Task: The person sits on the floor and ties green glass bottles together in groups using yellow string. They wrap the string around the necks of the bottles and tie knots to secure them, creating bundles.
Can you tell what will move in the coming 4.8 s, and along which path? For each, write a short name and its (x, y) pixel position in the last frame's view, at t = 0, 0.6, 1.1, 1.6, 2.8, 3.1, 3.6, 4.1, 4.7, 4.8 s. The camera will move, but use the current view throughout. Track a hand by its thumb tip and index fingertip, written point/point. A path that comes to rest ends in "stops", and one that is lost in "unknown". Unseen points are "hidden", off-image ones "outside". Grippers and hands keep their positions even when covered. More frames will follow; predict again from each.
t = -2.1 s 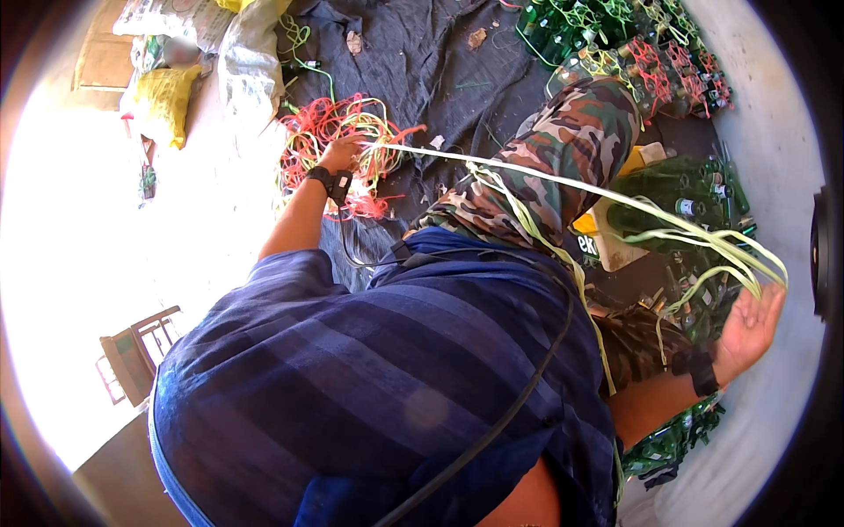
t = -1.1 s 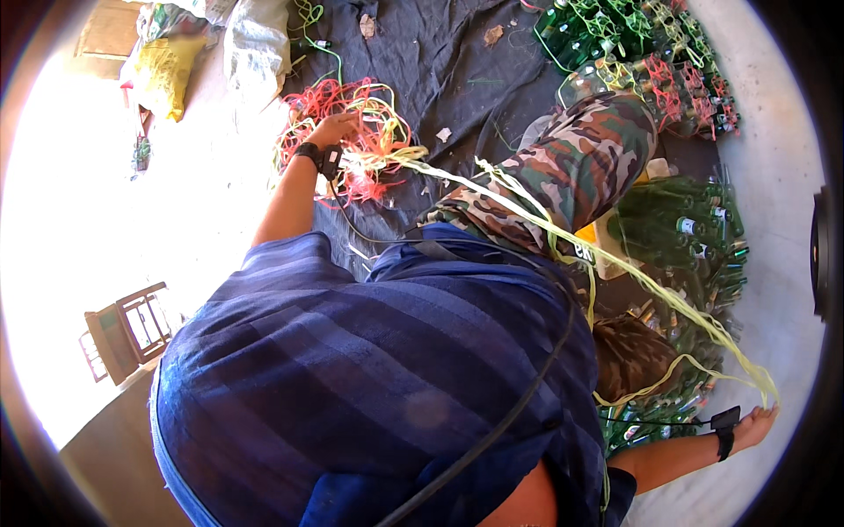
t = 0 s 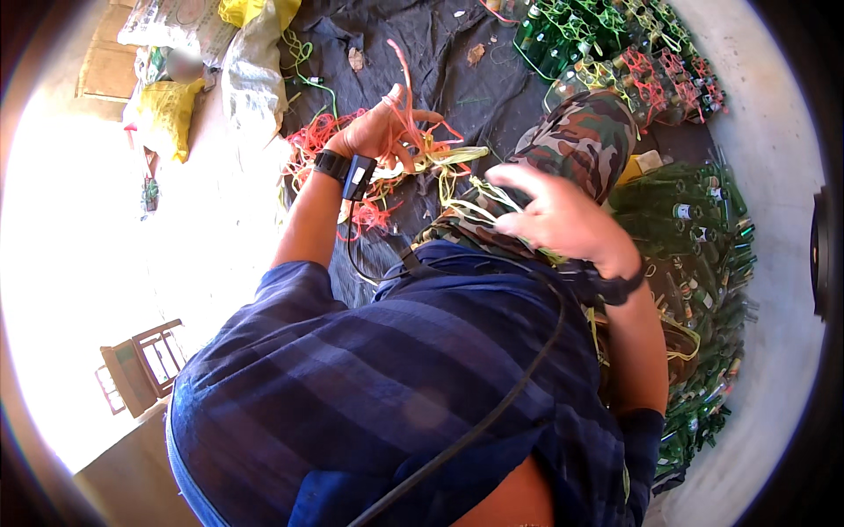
length of yellow string: (481, 198) (549, 186) (640, 162) (691, 189) (731, 237) (743, 268) (726, 257) (687, 268) (705, 232) (704, 241)
left hand: (396, 84)/(436, 122) (404, 100)/(428, 136) (368, 136)/(370, 136) (330, 160)/(308, 151) (729, 172)/(729, 155) (706, 299)/(721, 280) (693, 205)/(692, 220) (677, 257)/(675, 257) (679, 206)/(675, 204) (672, 203)/(670, 199)
right hand: (509, 225)/(499, 183) (576, 199)/(563, 204) (676, 189)/(659, 188) (719, 227)/(703, 223) (733, 274)/(718, 267) (792, 290)/(783, 271) (760, 283)/(763, 270) (750, 323)/(747, 327) (714, 277)/(703, 272) (721, 295)/(713, 290)

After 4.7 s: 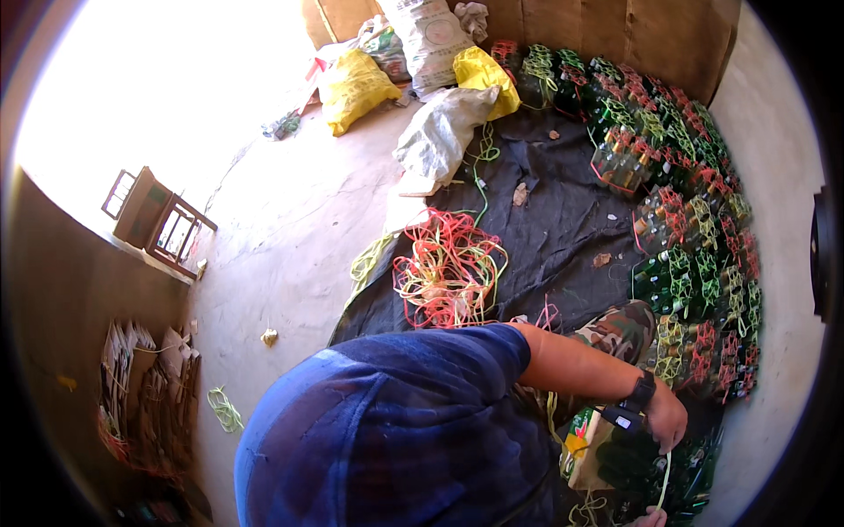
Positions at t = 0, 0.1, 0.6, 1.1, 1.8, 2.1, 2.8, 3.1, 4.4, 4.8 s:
length of yellow string: (666, 481) (661, 487) (683, 481) (718, 448) (664, 474) (636, 491) (620, 464) (611, 470) (573, 460) (585, 454)
left hand: (660, 456)/(659, 454) (658, 452)/(657, 449) (688, 415)/(683, 413) (707, 405)/(701, 407) (682, 407)/(684, 406) (662, 412)/(668, 414) (644, 390)/(652, 387) (641, 400)/(646, 397) (583, 433)/(587, 434) (583, 452)/(578, 453)
right hand: (652, 512)/(646, 507) outside/(644, 523) outside (691, 500)/(687, 499) (655, 482)/(651, 481) (630, 482)/(630, 480) (625, 473)/(622, 472) (613, 473)/(608, 475) (590, 466)/(589, 464) (590, 462)/(586, 461)

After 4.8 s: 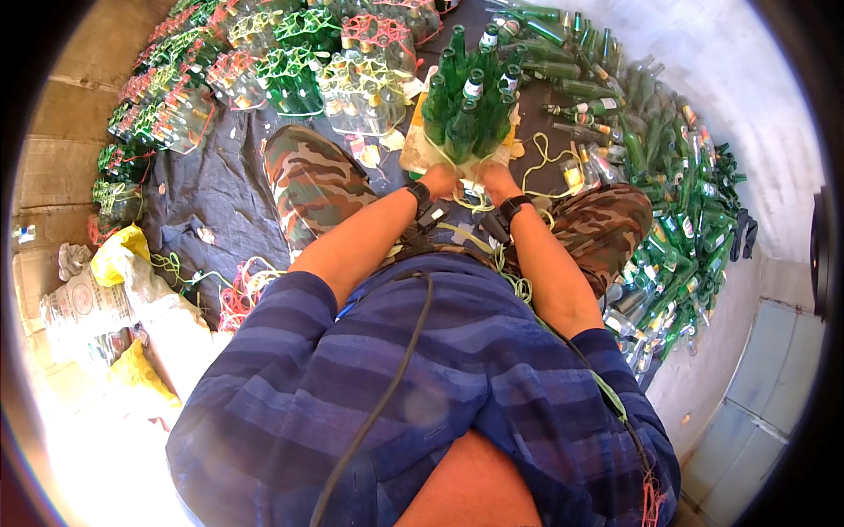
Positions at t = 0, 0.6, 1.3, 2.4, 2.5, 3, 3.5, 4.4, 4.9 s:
left hand: (461, 174)/(464, 178) (468, 187)/(475, 177) (460, 182)/(463, 180) (452, 177)/(445, 180) (450, 175)/(447, 180) (434, 181)/(444, 176) (436, 178)/(448, 171) (446, 189)/(464, 178) (469, 182)/(473, 181)
right hand: (474, 166)/(473, 170) (460, 189)/(456, 180) (447, 179)/(452, 173) (461, 176)/(460, 181) (460, 176)/(459, 180) (459, 172)/(457, 174) (462, 176)/(461, 180) (467, 183)/(467, 186) (467, 180)/(470, 191)

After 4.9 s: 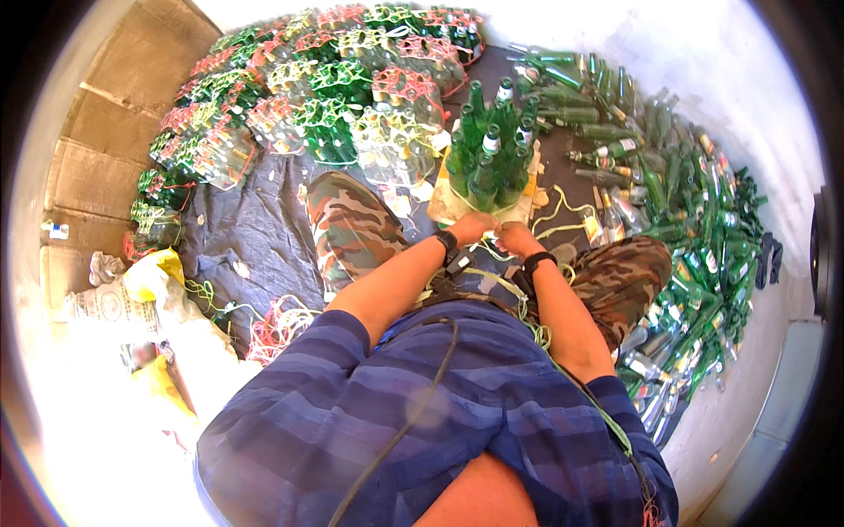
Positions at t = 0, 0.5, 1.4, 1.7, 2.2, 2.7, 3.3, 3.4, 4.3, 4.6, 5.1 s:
length of yellow string: (487, 217) (489, 214) (497, 215) stops
left hand: (496, 233)/(500, 232) (501, 231)/(500, 232) (484, 229)/(494, 213) (491, 225)/(499, 213) (494, 221)/(497, 218) (498, 217)/(493, 218) (501, 215)/(495, 217) (501, 215)/(494, 217) (502, 219)/(497, 222) (501, 223)/(497, 224) (499, 236)/(497, 227)
right hand: (495, 231)/(498, 241) (498, 215)/(495, 220) (498, 219)/(500, 224) (505, 225)/(499, 224) (501, 224)/(506, 227) (529, 203)/(529, 203) (507, 214)/(510, 212) (509, 214)/(512, 213) (505, 211)/(504, 213) stops

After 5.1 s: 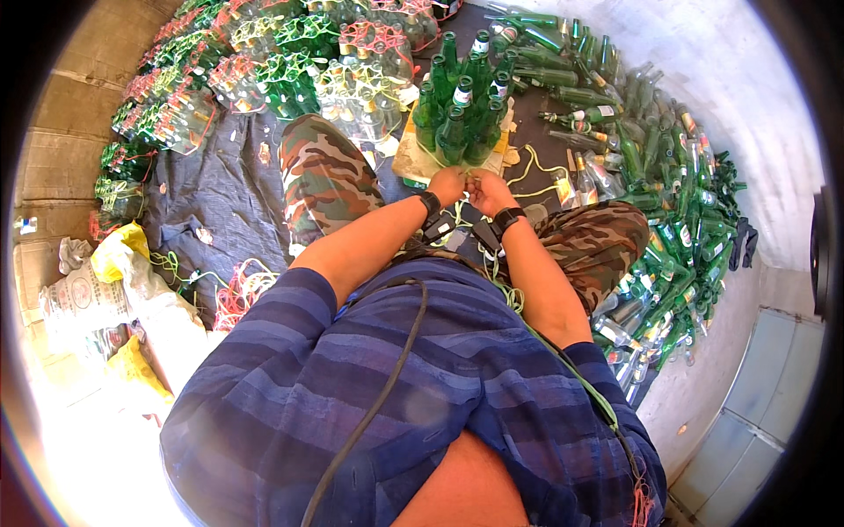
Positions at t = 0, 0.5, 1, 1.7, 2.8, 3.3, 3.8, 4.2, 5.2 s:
length of yellow string: (467, 171) (467, 174) (469, 175) (470, 177) (465, 174) (462, 177) (458, 177) (456, 179) (453, 184)
left hand: (466, 193)/(464, 184) (466, 192)/(464, 187) (467, 181)/(466, 183) (467, 182)/(471, 186) (463, 183)/(465, 180) (455, 188)/(458, 176) (449, 188)/(449, 180) (446, 194)/(447, 196) (453, 208)/(446, 215)
right hand: (472, 171)/(472, 175) (467, 180)/(469, 174) (467, 183)/(469, 173) (465, 189)/(468, 181) (477, 168)/(476, 172) (484, 168)/(485, 170) (484, 167)/(484, 169) (481, 165)/(479, 170) (447, 188)/(446, 191)

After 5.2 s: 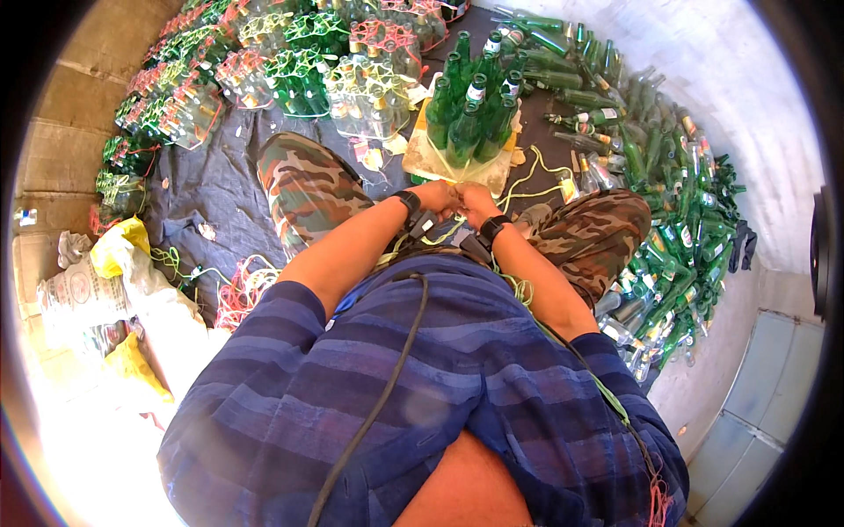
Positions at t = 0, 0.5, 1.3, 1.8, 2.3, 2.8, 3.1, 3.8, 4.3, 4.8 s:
left hand: (460, 206)/(453, 212) (459, 208)/(452, 213) (450, 211)/(441, 204) (467, 182)/(465, 187) (445, 192)/(452, 188) (447, 189)/(450, 186) (456, 190)/(458, 190) (454, 193)/(454, 192) (449, 200)/(446, 201) (446, 156)/(447, 156)
right hand: (453, 186)/(453, 189) (464, 171)/(462, 173) (461, 171)/(457, 177) (463, 169)/(459, 173) (445, 179)/(444, 179) (444, 183)/(445, 185) (454, 179)/(450, 179) (460, 168)/(460, 168) (463, 166)/(457, 170) (467, 165)/(464, 167)

